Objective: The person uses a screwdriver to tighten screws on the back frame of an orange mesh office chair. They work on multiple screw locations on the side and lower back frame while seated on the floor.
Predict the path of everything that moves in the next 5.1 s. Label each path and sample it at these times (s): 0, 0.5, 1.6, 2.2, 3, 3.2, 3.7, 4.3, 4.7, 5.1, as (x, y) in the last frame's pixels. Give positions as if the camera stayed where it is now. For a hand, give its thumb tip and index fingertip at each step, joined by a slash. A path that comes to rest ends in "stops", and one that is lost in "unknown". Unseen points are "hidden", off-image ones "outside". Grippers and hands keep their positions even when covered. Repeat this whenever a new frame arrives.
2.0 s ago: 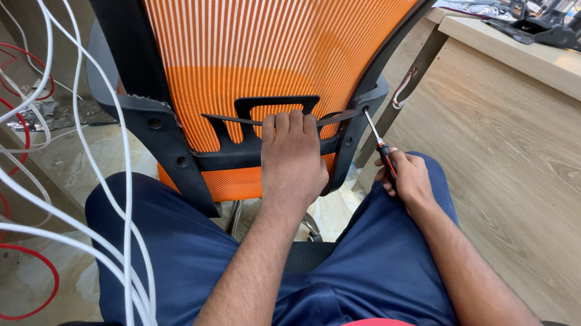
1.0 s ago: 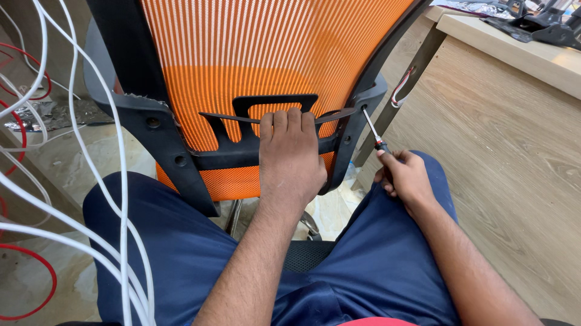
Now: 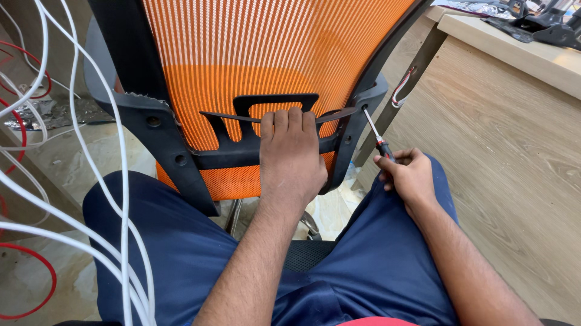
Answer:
right hand: (377, 157)/(389, 158) (378, 155)/(386, 159) (391, 155)/(378, 162) (387, 154)/(381, 158) (395, 153)/(381, 158) (387, 156)/(384, 159) (384, 154)/(382, 162) (379, 157)/(381, 161) (385, 156)/(374, 162) (371, 164)/(372, 176)

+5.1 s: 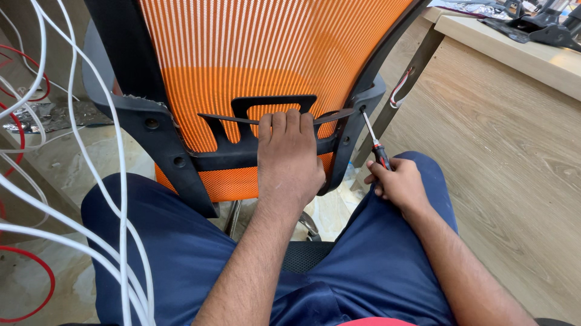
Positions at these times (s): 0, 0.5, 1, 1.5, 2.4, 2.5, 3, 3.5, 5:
red and black screwdriver: (379, 150) (380, 148) (382, 147) (383, 148) (386, 144) (388, 144) (387, 145) (385, 144) (372, 162)
left hand: (304, 152)/(300, 119) (305, 151)/(301, 120) (303, 150)/(300, 121) (303, 150)/(301, 121) (303, 150)/(300, 123) (304, 149)/(301, 120) (302, 149)/(299, 118) (303, 149)/(300, 119) (181, 145)/(136, 94)
right hand: (370, 165)/(371, 177) (376, 159)/(379, 162) (389, 153)/(384, 145) (390, 153)/(384, 144) (399, 150)/(387, 142) (402, 149)/(389, 144) (398, 149)/(386, 149) (390, 151)/(386, 145) (386, 163)/(375, 162)

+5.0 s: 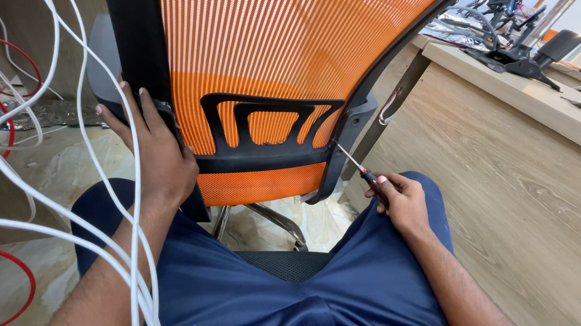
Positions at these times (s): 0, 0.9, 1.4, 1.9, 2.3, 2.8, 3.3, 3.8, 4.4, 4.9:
red and black screwdriver: (368, 176) (363, 177) (356, 176) (348, 183) (325, 188) (321, 185) (320, 187) (318, 187) (317, 185) (316, 182)
orange mesh office chair: (254, 100) (270, 104) (267, 105) (271, 104) (270, 109) (273, 109) (272, 110) (272, 111) (269, 115) (268, 117)
left hand: (182, 147)/(142, 94) (266, 169)/(245, 111) (246, 136)/(202, 68) (252, 140)/(218, 83) (271, 147)/(238, 101) (275, 147)/(244, 96) (275, 147)/(244, 96) (275, 149)/(245, 95) (270, 155)/(246, 97) (268, 152)/(246, 97)
right hand: (381, 178)/(371, 176) (376, 179)/(367, 180) (368, 177)/(361, 182) (358, 188)/(351, 183) (337, 199)/(329, 186) (331, 196)/(324, 181) (328, 199)/(323, 181) (327, 199)/(321, 183) (332, 195)/(320, 188) (322, 203)/(326, 181)

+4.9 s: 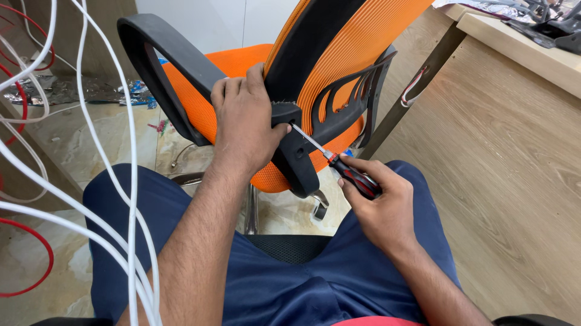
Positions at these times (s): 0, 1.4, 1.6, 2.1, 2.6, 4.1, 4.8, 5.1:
orange mesh office chair: (282, 88) (280, 82) (280, 83) (281, 81) (280, 77) (281, 76) (278, 80) (279, 81)
left hand: (282, 127)/(257, 65) (283, 125)/(254, 66) (283, 125)/(254, 67) (285, 123)/(258, 66) (283, 122)/(255, 63) (282, 128)/(255, 58) (280, 127)/(242, 50) (280, 127)/(248, 50)
right hand: (341, 182)/(345, 159) (373, 173)/(369, 167) (375, 171)/(369, 167) (383, 157)/(362, 173) (366, 168)/(363, 159) (345, 179)/(351, 171) (354, 171)/(328, 186) (354, 181)/(339, 186)

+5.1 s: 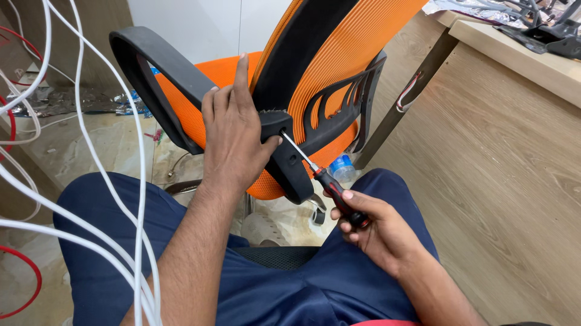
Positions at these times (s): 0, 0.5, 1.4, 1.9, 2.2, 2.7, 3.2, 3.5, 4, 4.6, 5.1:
red and black screwdriver: (323, 177) (350, 176) (351, 152) (335, 165) (322, 171) (296, 142) (276, 153) (270, 154) (268, 159) (268, 158) (279, 168)
orange mesh office chair: (273, 92) (272, 90) (261, 95) (255, 99) stops
small dark screw: hidden hidden hidden hidden hidden hidden hidden hidden hidden (303, 171) (308, 193)
left hand: (274, 138)/(240, 62) (266, 137)/(234, 79) (241, 139)/(206, 82) (256, 138)/(227, 96) (312, 159)/(309, 144) (302, 148)/(300, 147) (283, 157)/(280, 150) (277, 159)/(274, 152) (275, 164)/(272, 160) (272, 161)/(277, 165) (287, 169)/(287, 167)
right hand: (350, 192)/(335, 197) (370, 188)/(347, 193) (368, 161)/(349, 166) (343, 189)/(333, 180) (323, 207)/(316, 181) (341, 130)/(339, 129) (322, 121)/(331, 122) (320, 125)/(332, 125) (327, 114)/(327, 117) (317, 161)/(311, 164) (317, 198)/(306, 188)

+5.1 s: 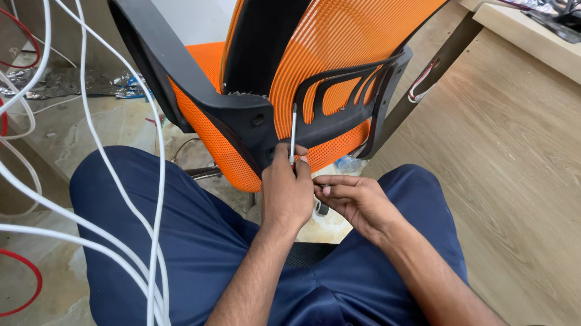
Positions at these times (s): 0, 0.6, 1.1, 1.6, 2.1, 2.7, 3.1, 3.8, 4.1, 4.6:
red and black screwdriver: (292, 158) (290, 160) (326, 162) (345, 160) (371, 182) (375, 156) (327, 175) (326, 169) (309, 166) (299, 168)
small dark screw: (320, 186) hidden hidden (326, 177) (306, 154) (305, 170) (301, 177) (301, 168) (285, 169) hidden
left hand: (301, 160)/(300, 157) (308, 152)/(292, 147) (330, 164)/(312, 143) (321, 173)/(323, 173) (302, 146)/(300, 162) (297, 168)/(303, 162) (296, 171)/(281, 151) (243, 163)/(213, 156) (264, 145)/(228, 138) (279, 150)/(243, 140)
right hand: (330, 191)/(318, 181) (324, 191)/(305, 186) (328, 192)/(317, 185) (327, 191)/(329, 183) (348, 185)/(353, 173) (354, 155)/(350, 160) (309, 184)/(304, 175) (305, 177)/(306, 171) (289, 176)/(292, 174) (284, 178)/(285, 174)

